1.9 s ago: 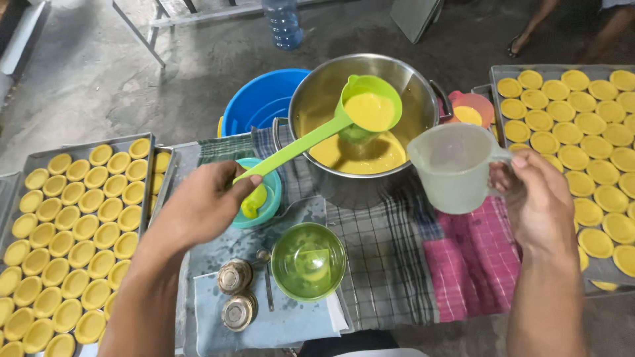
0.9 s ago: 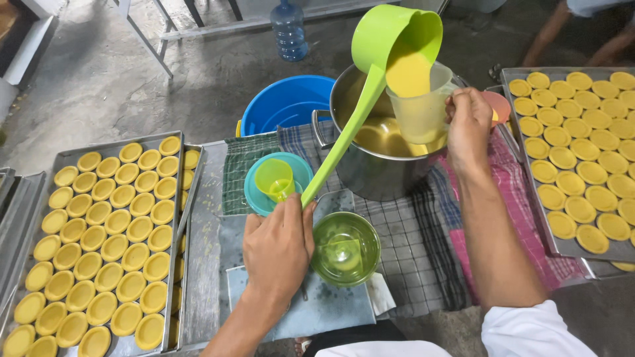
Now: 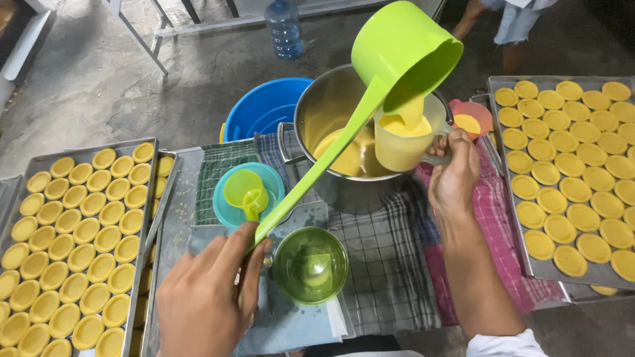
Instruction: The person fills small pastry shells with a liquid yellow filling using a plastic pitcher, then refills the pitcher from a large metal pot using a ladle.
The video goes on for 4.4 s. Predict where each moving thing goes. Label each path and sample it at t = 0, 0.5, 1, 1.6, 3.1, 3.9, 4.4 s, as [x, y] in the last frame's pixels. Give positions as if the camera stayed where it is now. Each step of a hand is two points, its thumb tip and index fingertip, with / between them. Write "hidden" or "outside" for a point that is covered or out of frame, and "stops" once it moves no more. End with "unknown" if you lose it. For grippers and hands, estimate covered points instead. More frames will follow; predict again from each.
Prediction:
green long-handled plastic ladle: [383, 84] [382, 83] [352, 141] hidden hidden hidden hidden
translucent plastic pitcher: [408, 134] [428, 139] [410, 231] [220, 304] [163, 341] [165, 323] [178, 312]
left hand: [266, 243]/[255, 226] [264, 230]/[256, 211] [308, 153]/[305, 164] [70, 249]/[56, 245] [45, 336]/[37, 337] outside outside
right hand: [452, 135]/[451, 147] [478, 150]/[474, 158] [466, 250]/[444, 204] [241, 309]/[247, 300] [167, 341]/[186, 322] [163, 325]/[187, 306] [178, 314]/[202, 296]

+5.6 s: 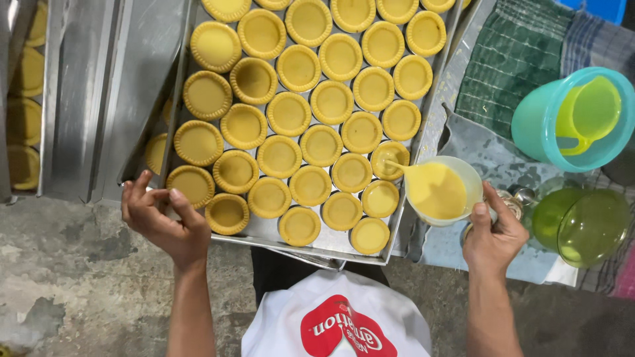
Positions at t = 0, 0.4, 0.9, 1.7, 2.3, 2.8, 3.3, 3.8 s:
translucent plastic pitcher: [443, 190] [448, 188] [465, 169] [465, 144] [477, 114] [473, 105] [490, 71] [484, 56]
left hand: [168, 194]/[169, 198] [169, 192]/[176, 201] [171, 190]/[173, 194] [174, 189]/[182, 202] [173, 188]/[184, 200] [174, 191]/[176, 199] [173, 190]/[173, 197] [168, 193]/[175, 204]
right hand: [480, 205]/[491, 188] [489, 202]/[497, 186] [516, 181]/[515, 163] [508, 152]/[516, 137] [531, 114]/[533, 100] [519, 100]/[526, 88] [551, 61]/[544, 50] [531, 43]/[535, 34]

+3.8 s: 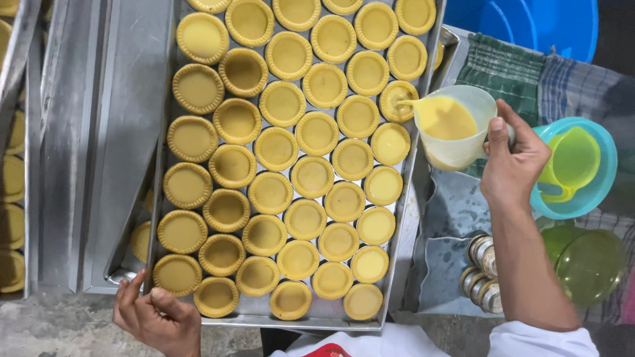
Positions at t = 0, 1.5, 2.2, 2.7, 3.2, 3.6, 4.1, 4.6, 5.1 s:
translucent plastic pitcher: [455, 126] [481, 64] [482, 35] [496, 22] [470, 25] [465, 34] [475, 27] [462, 55] [466, 80]
right hand: [498, 119]/[503, 104] [538, 41]/[532, 30] [533, 4]/outside outside outside outside outside [522, 19]/[514, 5] [513, 53]/[517, 33]

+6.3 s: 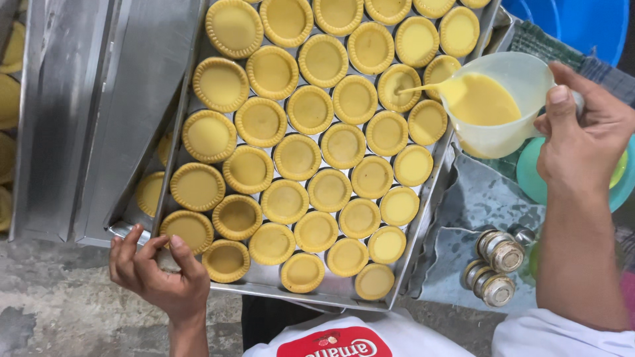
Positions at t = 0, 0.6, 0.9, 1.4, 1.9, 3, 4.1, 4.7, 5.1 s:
translucent plastic pitcher: [498, 103] [483, 128] [475, 149] [496, 152] [460, 182] [431, 233] [414, 267] [413, 277] [421, 277]
left hand: [169, 240]/[166, 242] [176, 235]/[176, 239] [173, 238]/[168, 245] [172, 237]/[167, 243] [166, 240]/[165, 246] [156, 247]/[166, 244] [156, 251]/[154, 243] [290, 293]/[247, 273] [322, 279]/[281, 272]
right hand: [555, 86]/[559, 65] [543, 113]/[539, 94] [522, 138]/[529, 119] [562, 148]/[558, 125] [509, 176]/[514, 155] [473, 233]/[480, 209] [457, 270]/[460, 241] [449, 282]/[456, 254] [469, 284]/[468, 250]

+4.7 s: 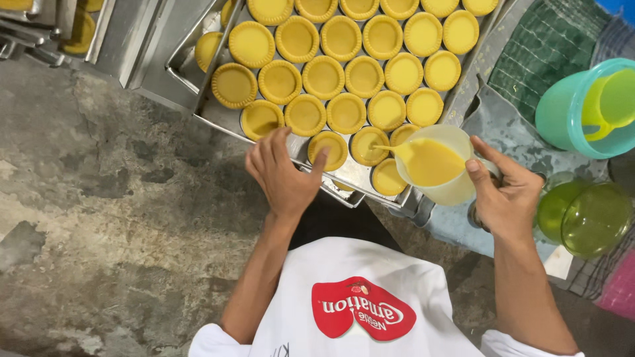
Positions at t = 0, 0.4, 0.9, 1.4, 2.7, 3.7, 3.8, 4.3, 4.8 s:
translucent plastic pitcher: [437, 164] [445, 162] [389, 157] [385, 163] [394, 125] [405, 90] [406, 92] [415, 93] [427, 77]
left hand: [326, 148]/[288, 130] [348, 171]/[315, 148] [344, 168]/[316, 147] [346, 166]/[318, 149] [349, 165]/[316, 151] [240, 60]/[232, 79] [235, 55]/[230, 66] [233, 65]/[229, 79] [241, 76]/[237, 77]
right hand: [473, 160]/[481, 141] [493, 152]/[493, 135] [425, 153]/[429, 130] [412, 161]/[418, 137] [423, 123]/[431, 96] [434, 90]/[446, 68] [433, 93]/[446, 72] [445, 94]/[458, 80] [463, 71]/[475, 62]

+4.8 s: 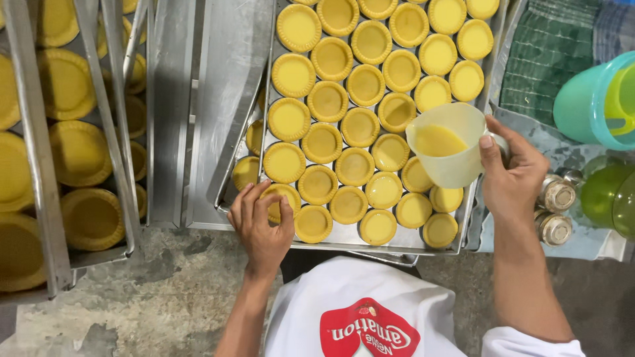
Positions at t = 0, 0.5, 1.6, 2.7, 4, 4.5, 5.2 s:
translucent plastic pitcher: [449, 144] [449, 132] [454, 82] [460, 30] outside outside outside
left hand: [282, 200]/[279, 200] [281, 200]/[278, 220] [281, 201]/[278, 203] [400, 89]/[382, 78] [277, 186]/[253, 173] [273, 204]/[261, 196] [274, 205]/[268, 197]
right hand: [485, 139]/[491, 121] [479, 127]/[490, 107] [483, 70]/[493, 51] [490, 12]/outside outside outside outside

